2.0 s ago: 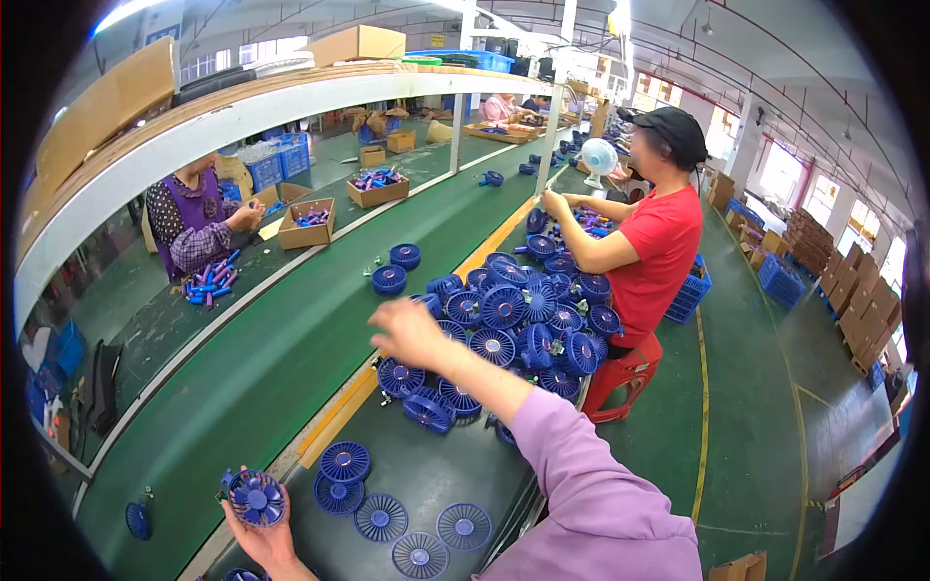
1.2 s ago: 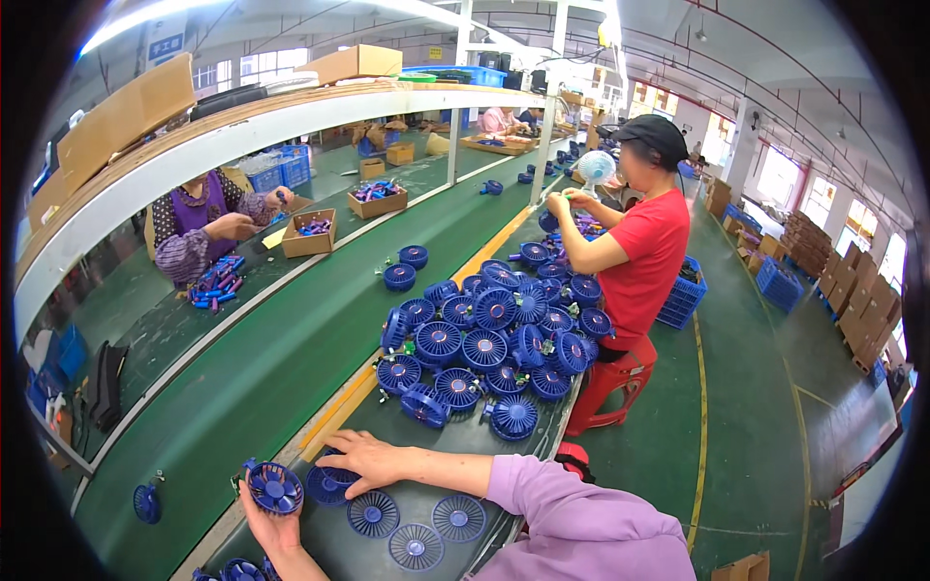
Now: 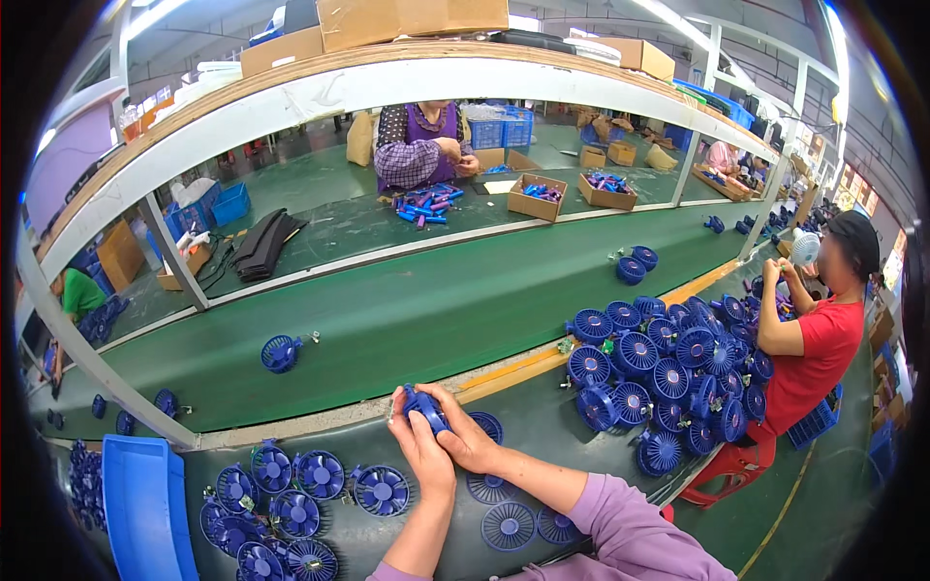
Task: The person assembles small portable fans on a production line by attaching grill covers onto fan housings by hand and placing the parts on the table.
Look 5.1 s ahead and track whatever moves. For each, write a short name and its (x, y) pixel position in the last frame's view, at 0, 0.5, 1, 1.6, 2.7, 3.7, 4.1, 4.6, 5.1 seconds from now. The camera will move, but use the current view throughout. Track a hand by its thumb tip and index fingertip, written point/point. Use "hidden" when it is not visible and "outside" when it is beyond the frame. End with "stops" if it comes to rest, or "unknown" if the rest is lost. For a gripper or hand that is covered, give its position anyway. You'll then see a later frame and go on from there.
blue fan housing: (418, 413) (413, 376) (575, 254) stops
blue fan housing: (279, 353) (279, 353) (279, 353) (279, 353) (336, 341) (426, 363) stops
round blue grill cover: (430, 411) (420, 375) (575, 252) stops
round blue grill cover: (484, 428) (484, 428) (466, 438) (467, 382) (456, 393) stops
left hand: (407, 413)/(402, 392) (412, 405)/(384, 383) (429, 413)/(418, 392) (431, 412)/(417, 394) (378, 323)/(361, 303) (399, 360)/(402, 365) stops
right hand: (434, 436)/(423, 387) (422, 398)/(414, 370) (477, 468)/(450, 430) (463, 390)/(458, 371) (452, 413)/(449, 372) (445, 419)/(446, 378) stops

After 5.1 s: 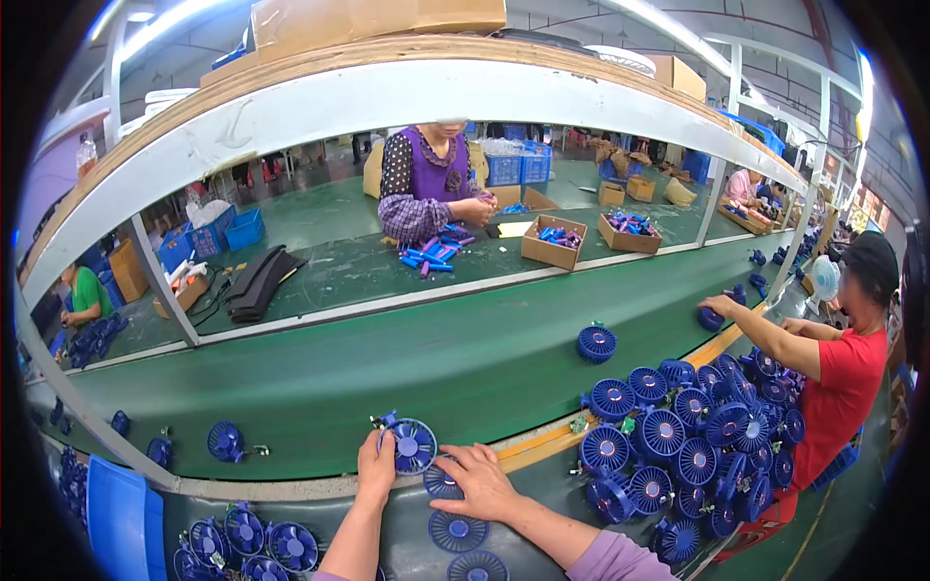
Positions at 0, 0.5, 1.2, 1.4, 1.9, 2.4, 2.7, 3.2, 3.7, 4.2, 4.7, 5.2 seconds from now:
blue fan housing: (410, 446) (408, 445) (405, 441) (400, 439) (400, 440) (400, 446) (399, 443) (312, 494) (388, 454) (535, 422) stops
blue fan housing: (225, 440) (225, 440) (225, 440) (225, 440) (225, 440) (225, 440) (225, 440) (225, 440) (225, 440) (335, 439) (356, 428) (365, 452)
round blue grill cover: (442, 479) (444, 472) (441, 454) (432, 455) (435, 460) (437, 465) (429, 451) (320, 495) (396, 454) (536, 417) stops
round blue grill cover: (458, 527) (458, 527) (458, 527) (458, 527) (458, 527) (458, 527) (458, 527) (458, 527) (458, 527) (458, 527) (442, 522) (403, 451)
left hand: (386, 432)/(390, 437) (386, 430)/(391, 436) (386, 429)/(385, 430) (385, 428)/(387, 430) (389, 428)/(389, 430) (391, 432)/(390, 432) (404, 432)/(404, 430) (369, 454)/(392, 439) (418, 444)/(409, 426) (343, 423)/(354, 418) (349, 407)/(350, 403) (370, 427)/(381, 414)
right hand: (433, 502)/(435, 459) (433, 496)/(441, 448) (440, 485)/(452, 434) (441, 485)/(451, 435) unknown

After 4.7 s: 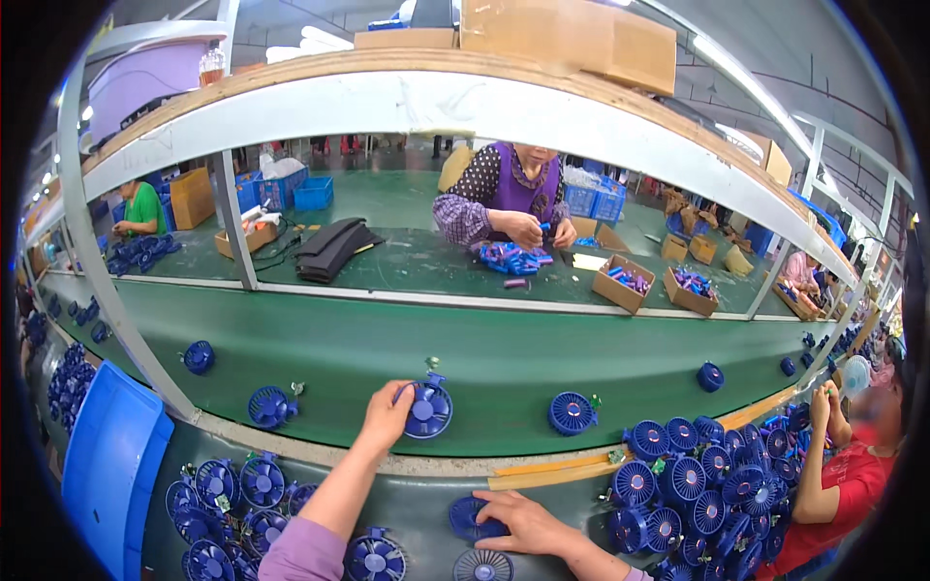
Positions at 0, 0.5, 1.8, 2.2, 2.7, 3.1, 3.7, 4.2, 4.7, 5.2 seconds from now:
blue fan housing: (426, 410) (462, 432) (551, 442) stops
blue fan housing: (269, 407) (269, 407) (333, 412) (344, 422) (435, 459) (424, 482) (423, 475) (439, 483) (420, 461) (609, 389)
round blue grill cover: (475, 517) (477, 440) (551, 438) stops
round blue grill cover: (482, 568) (482, 568) (482, 568) (478, 561) (459, 466) (441, 477) (444, 475) (453, 475) (426, 458) (610, 386)
left hand: (409, 389)/(409, 385) (436, 412)/(446, 402) (339, 389)/(340, 375) (338, 397)/(338, 393) (412, 426)/(413, 423) (399, 446)/(427, 441) (420, 463)/(414, 440) (457, 488)/(435, 460) (410, 471)/(397, 448) (445, 469)/(439, 435)
right hand: (477, 542)/(477, 515) (494, 433)/(492, 428) (493, 533)/(492, 492) (478, 558)/(484, 532) (445, 471)/(472, 459) (428, 505)/(429, 448) (441, 503)/(441, 438) (469, 471)/(445, 441) (424, 475)/(424, 436) outside/(501, 531)

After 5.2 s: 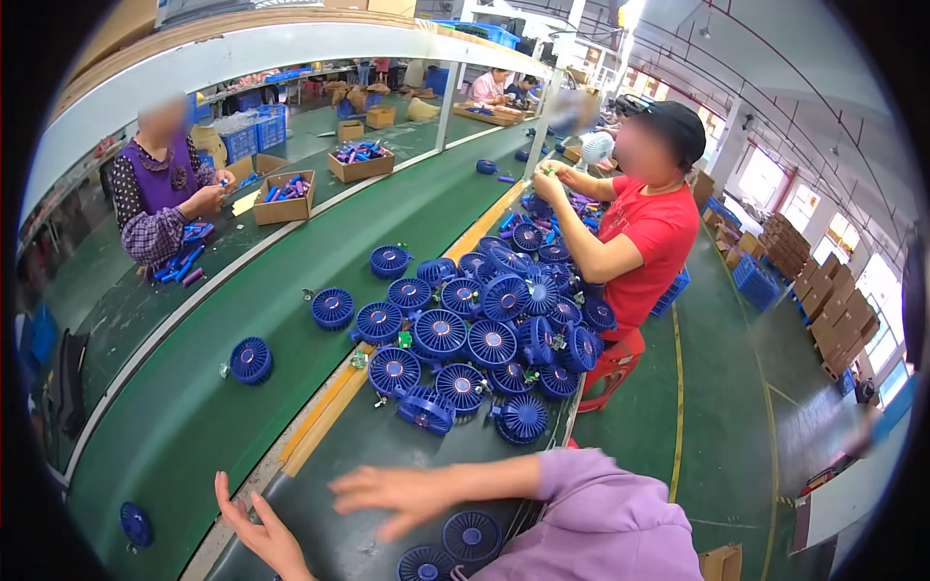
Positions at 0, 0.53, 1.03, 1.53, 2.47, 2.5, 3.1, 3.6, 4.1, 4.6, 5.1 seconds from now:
blue fan housing: outside outside outside (285, 564) (251, 454) (244, 448) (239, 491) (223, 497) (265, 369) stops
blue fan housing: (137, 523) (137, 523) (137, 523) (137, 523) (137, 523) (137, 523) (137, 523) (137, 523) (197, 440) (215, 427) (264, 484)
round blue grill cover: (424, 566) (378, 553) (344, 536) (328, 507) (274, 443) (267, 434) (250, 484) (232, 486) (265, 365) stops
round blue grill cover: (471, 536) (423, 513) (385, 491) (390, 492) (390, 492) (390, 492) (390, 492) (390, 492) (390, 492) (363, 484) (259, 481)
left hand: (248, 497)/(217, 476) (259, 494)/(251, 479) (263, 562)/(253, 527) outside/(278, 567) (213, 483)/(212, 461) (216, 483)/(215, 459) (232, 477)/(239, 458) (255, 491)/(233, 473) (201, 459)/(173, 464) (189, 435)/(185, 438) (226, 480)/(238, 463)
right hand: (389, 540)/(338, 502) (396, 548)/(375, 534) (387, 554)/(359, 536) (332, 516)/(333, 499) (278, 432)/(265, 418) (277, 420)/(263, 406) (269, 476)/(241, 443) (272, 494)/(243, 452) (370, 490)/(331, 446) (370, 501)/(343, 479) (262, 465)/(241, 439)

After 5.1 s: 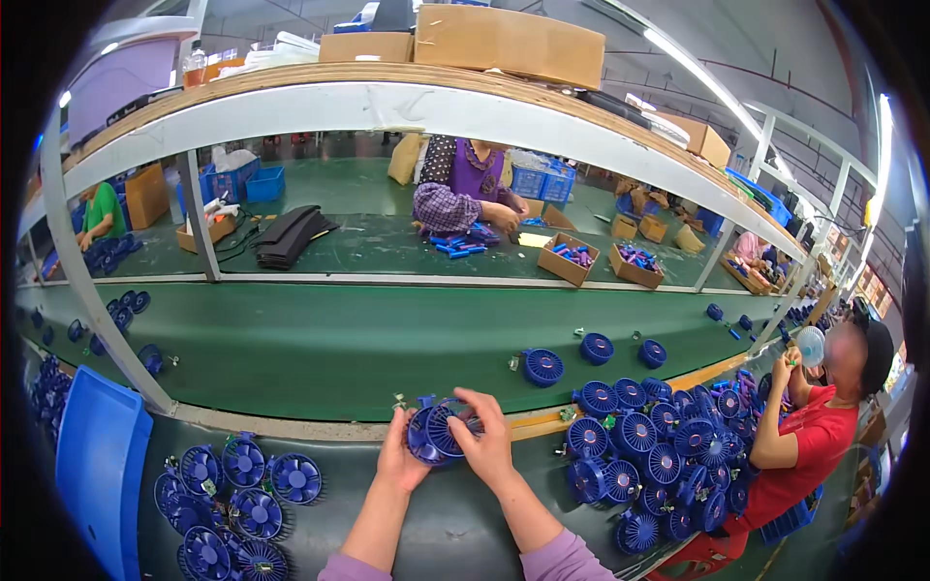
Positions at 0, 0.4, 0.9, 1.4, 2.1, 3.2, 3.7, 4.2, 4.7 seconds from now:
blue fan housing: (430, 434) (411, 432) (413, 424) (627, 368) stops
blue fan housing: (150, 359) (150, 359) (150, 359) (150, 359) (150, 359) (150, 359) (198, 372) (176, 415) (81, 445)
round blue grill cover: (452, 428) (425, 435) (423, 425) (628, 366) stops
left hand: (400, 407)/(424, 406) (396, 413)/(415, 406) (399, 422)/(396, 405) (453, 439)/(446, 421) (439, 431)/(427, 413) (342, 365)/(335, 347) (218, 388)/(217, 384) (178, 436)/(174, 431) (133, 428)/(124, 412)
right hand: (452, 422)/(457, 395) (414, 463)/(420, 403) (418, 444)/(417, 407) (475, 408)/(480, 388) (461, 421)/(458, 412) stops

